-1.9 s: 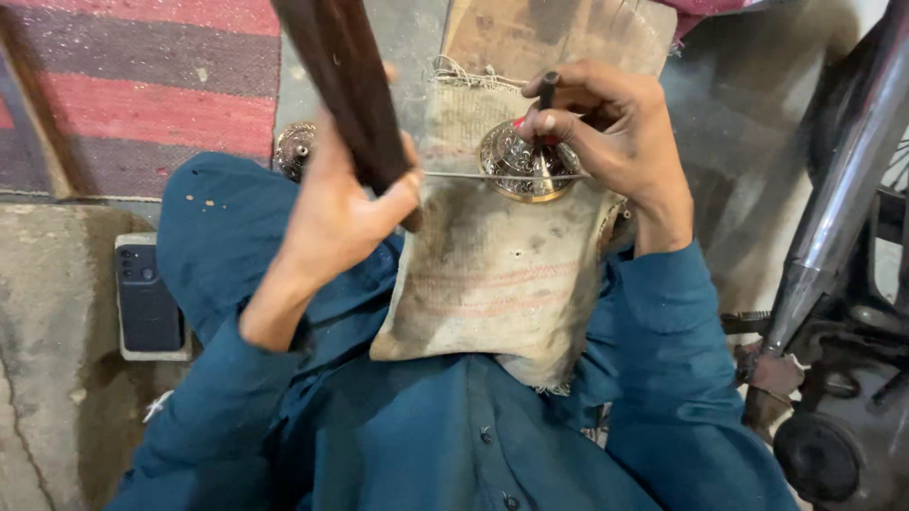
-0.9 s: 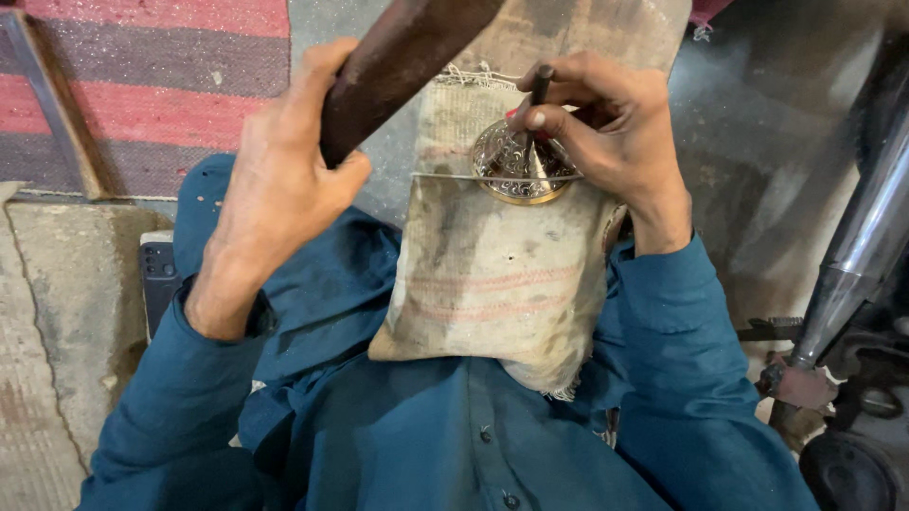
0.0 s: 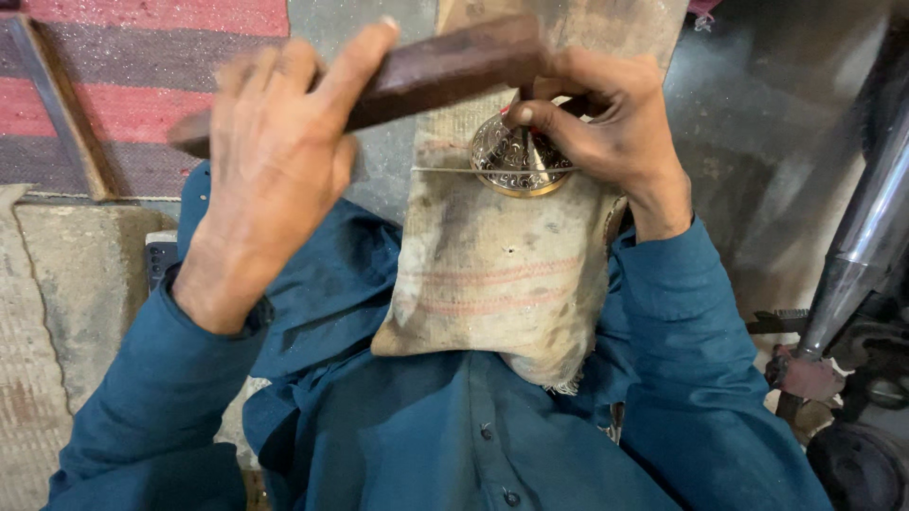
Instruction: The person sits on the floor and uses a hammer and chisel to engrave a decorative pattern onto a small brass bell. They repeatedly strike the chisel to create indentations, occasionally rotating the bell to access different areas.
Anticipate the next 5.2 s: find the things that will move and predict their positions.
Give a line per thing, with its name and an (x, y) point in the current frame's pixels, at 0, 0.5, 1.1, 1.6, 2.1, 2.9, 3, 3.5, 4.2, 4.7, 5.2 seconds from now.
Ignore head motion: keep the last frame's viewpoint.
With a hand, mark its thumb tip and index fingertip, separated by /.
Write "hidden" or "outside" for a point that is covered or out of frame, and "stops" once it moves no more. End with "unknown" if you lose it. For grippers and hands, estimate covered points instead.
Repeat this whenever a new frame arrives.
dark wooden mallet stick: (369, 88) (369, 60) (352, 72) (358, 39) (341, 172) (316, 181) (316, 181) (344, 175) (331, 88) (328, 76) (340, 86)
small metal chisel: (527, 108) (526, 103) (531, 101) (532, 105) (667, 94) (675, 136) (654, 133) (514, 105) (505, 111) (526, 98) (520, 102)
left hand: (342, 131)/(379, 34) (334, 113)/(359, 4) (327, 98)/(371, 6) (349, 102)/outside (334, 210)/(359, 164) (519, 208)/(572, 76) (512, 201)/(566, 85) (362, 209)/(351, 154) (329, 110)/(352, 33) (335, 130)/(321, 30) (333, 123)/(361, 28)
right hand: (522, 112)/(528, 84) (522, 109)/(523, 73) (528, 105)/(521, 75) (528, 106)/(521, 75) (671, 80)/(673, 61) (666, 136)/(682, 109) (644, 130)/(659, 98) (507, 115)/(505, 77) (508, 118)/(502, 82) (519, 104)/(529, 65) (513, 103)/(523, 72)

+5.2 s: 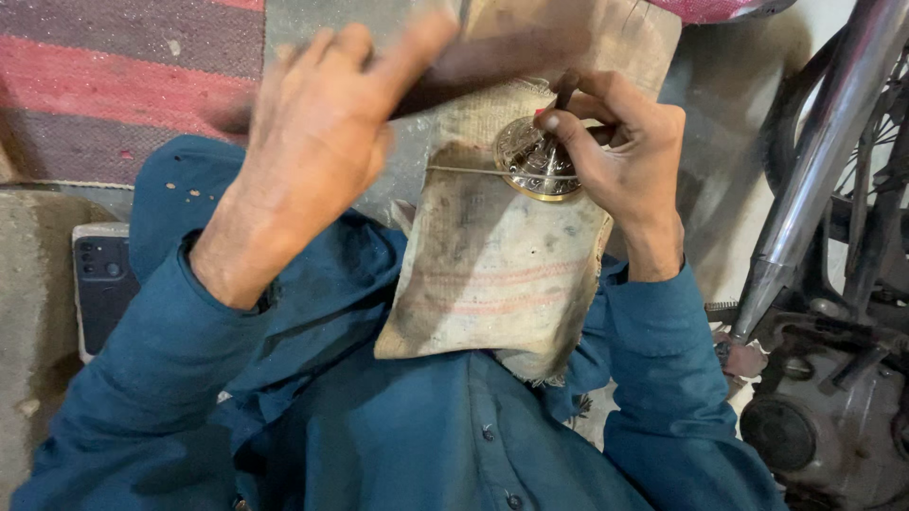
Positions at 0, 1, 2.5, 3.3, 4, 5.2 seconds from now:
dark wooden mallet stick: (419, 78) (440, 69) (428, 93) (439, 57) (431, 67) (446, 60)
small metal chisel: (557, 111) (557, 109) (557, 124) (560, 115) (556, 114) (575, 112)
left hand: (371, 114)/(439, 21) (395, 96)/(468, 9) (371, 125)/(435, 48) (409, 124)/(428, 14) (377, 85)/(448, 8) (418, 135)/(437, 30)
right hand: (549, 111)/(564, 82) (554, 113)/(562, 80) (557, 125)/(556, 97) (553, 118)/(558, 86) (556, 116)/(556, 85) (568, 123)/(562, 87)

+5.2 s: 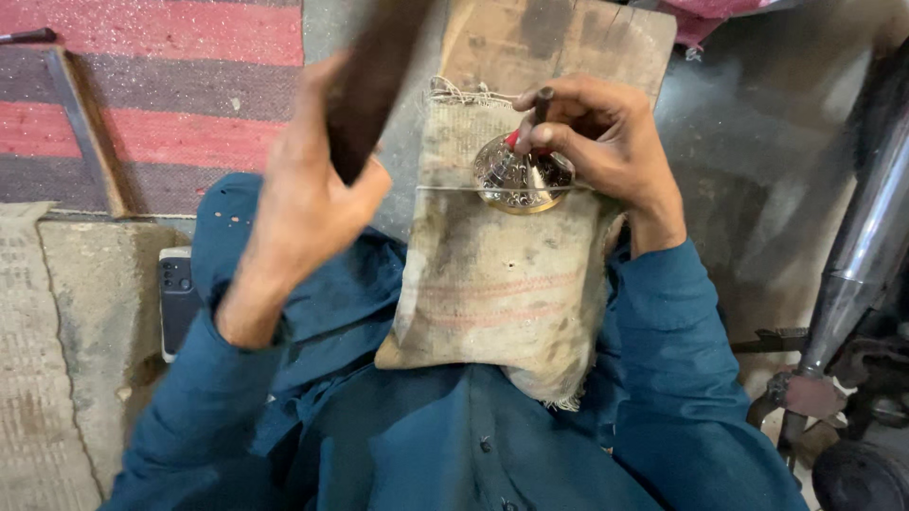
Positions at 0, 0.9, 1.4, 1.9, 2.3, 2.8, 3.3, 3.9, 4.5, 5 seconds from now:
dark wooden mallet stick: (369, 92) (387, 98) (435, 77) (423, 90) (444, 63) (411, 65) (423, 27) (354, 241) (271, 276) (271, 276)
small metal chisel: (538, 125) (533, 125) (528, 126) (527, 127) (528, 124) (529, 124) (529, 127) (706, 157) (682, 254) (551, 132)
left hand: (374, 159)/(361, 68) (347, 147)/(376, 51) (384, 132)/(404, 31) (357, 119)/(418, 30) (376, 124)/(420, 16) (342, 106)/(394, 11) (375, 99)/outside (360, 267)/(378, 195) (520, 228)/(573, 126) (438, 217)/(442, 129)
right hand: (533, 136)/(522, 103) (529, 134)/(522, 105) (523, 136)/(521, 107) (525, 135)/(520, 108) (527, 136)/(524, 118) (529, 139)/(519, 108) (530, 136)/(517, 106) (707, 148)/(710, 132) (687, 252)/(689, 231) (556, 141)/(556, 108)

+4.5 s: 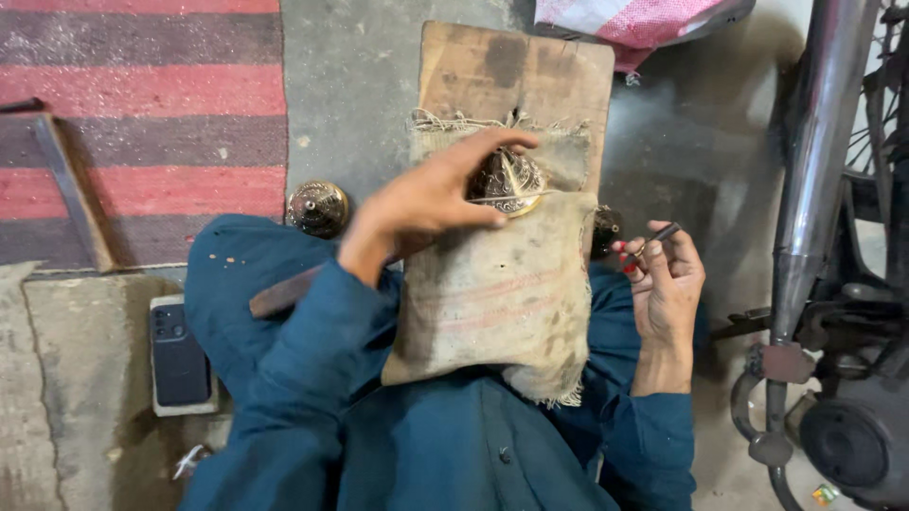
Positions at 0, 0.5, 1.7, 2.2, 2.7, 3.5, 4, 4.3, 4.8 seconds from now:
dark wooden mallet stick: (305, 288) (305, 288) (359, 155) (355, 116) (358, 134) (363, 121) (376, 100) (374, 132) (384, 114)
small metal chisel: (650, 244) (525, 144) (489, 147) (493, 146) (492, 144) (493, 144) (492, 145) (493, 147) (502, 145)
left hand: (507, 229)/(543, 135) (432, 229)/(429, 149) (347, 198)/(362, 118) (354, 183)/(339, 91) (343, 168)/(365, 95) (349, 160)/(373, 80) (345, 164)/(370, 78) (350, 169)/(365, 93) (386, 193)/(358, 133)
right hand: (654, 241)/(653, 224) (529, 151)/(526, 123) (491, 153)/(485, 123) (489, 148)/(486, 119) (490, 150)/(485, 118) (492, 149)/(484, 122) (492, 150)/(485, 125) (493, 150)/(490, 122) (504, 155)/(492, 130)

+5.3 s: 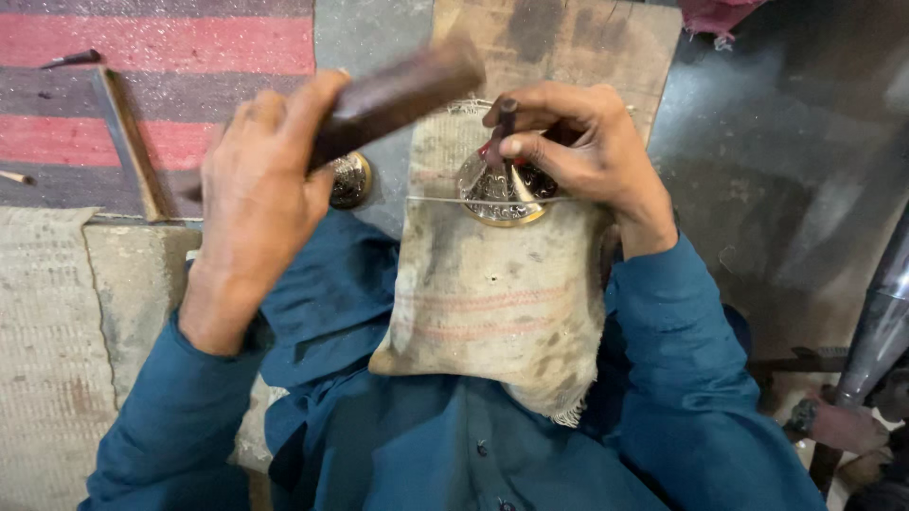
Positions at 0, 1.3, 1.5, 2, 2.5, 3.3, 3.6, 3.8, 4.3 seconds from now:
dark wooden mallet stick: (348, 121) (366, 92) (360, 96) (356, 63) (372, 92) (319, 272) (319, 272) (319, 272) (343, 263)
small metal chisel: (506, 136) (498, 138) (498, 139) (500, 138) (499, 140) (629, 130) (660, 177) (641, 160) (488, 148)
engraved brass bell: (504, 187) (504, 187) (504, 187) (504, 187) (504, 187) (523, 175) (528, 184) (505, 184) (499, 187)
left hand: (323, 163)/(335, 78) (329, 130)/(352, 29) (326, 128)/(350, 24) (322, 129)/(356, 20) (347, 142)/(348, 32) (543, 218)/(526, 112) (532, 223)/(559, 144) (486, 235)/(539, 146) (352, 299)/(357, 245)
right hand: (501, 147)/(495, 118) (505, 151)/(495, 118) (503, 154)/(493, 116) (501, 150)/(486, 113) (503, 153)/(493, 121) (628, 129)/(637, 98) (656, 175)/(669, 147) (633, 165)/(646, 123) (487, 156)/(476, 121)

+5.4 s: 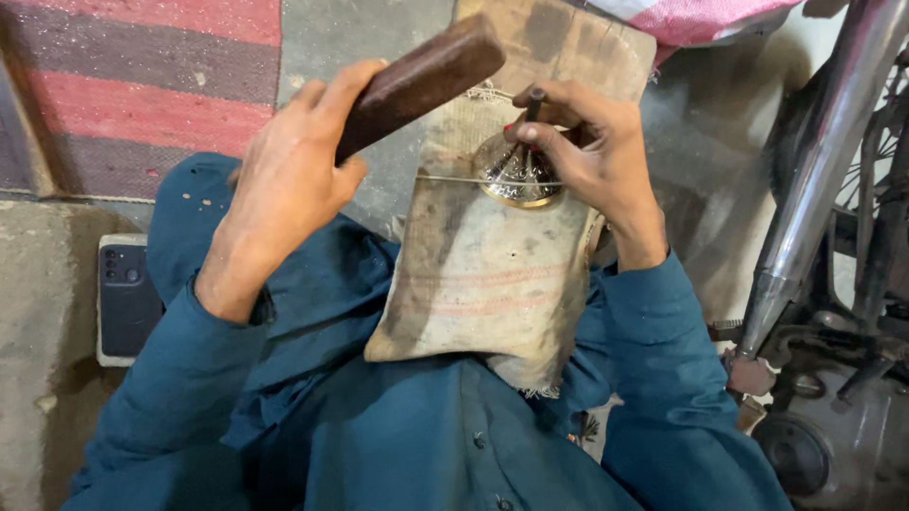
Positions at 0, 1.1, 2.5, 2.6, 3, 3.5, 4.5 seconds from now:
dark wooden mallet stick: (384, 106) (393, 82) (395, 87) (394, 84) (401, 79) (350, 158) (415, 120)
left hand: (354, 159)/(373, 64) (364, 116)/(401, 27) (357, 142)/(381, 50) (370, 149)/(370, 55) (379, 141)/(373, 44) (340, 187)/(367, 107) (381, 162)/(412, 77)
right hand: (520, 128)/(524, 91) (524, 132)/(520, 96) (524, 133)/(520, 97) (522, 137)/(518, 100) (514, 142)/(514, 110) (517, 138)/(508, 109) (533, 147)/(522, 118)

